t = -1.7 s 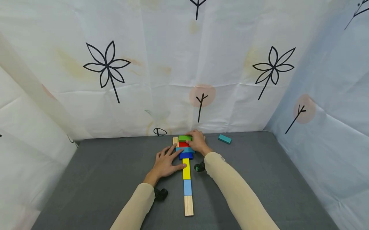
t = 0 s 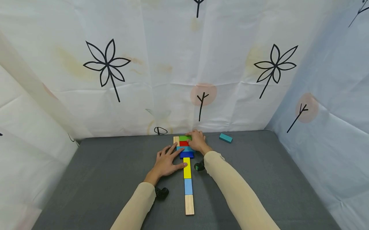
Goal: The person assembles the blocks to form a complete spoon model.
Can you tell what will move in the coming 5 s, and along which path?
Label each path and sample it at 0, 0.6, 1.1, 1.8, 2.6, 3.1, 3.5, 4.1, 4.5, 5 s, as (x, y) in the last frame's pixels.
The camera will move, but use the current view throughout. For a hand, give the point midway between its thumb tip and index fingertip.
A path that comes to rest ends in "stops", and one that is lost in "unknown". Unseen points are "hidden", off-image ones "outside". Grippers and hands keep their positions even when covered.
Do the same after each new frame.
small teal rectangular block: (226, 138) (226, 138) (226, 138) (226, 138) (226, 137) (222, 138) (208, 135) (192, 135) (186, 133) (185, 132)
right hand: (185, 138) (185, 136) (190, 137) (211, 136) (226, 137) (223, 138) (207, 136) (192, 135) (185, 133) (184, 132)

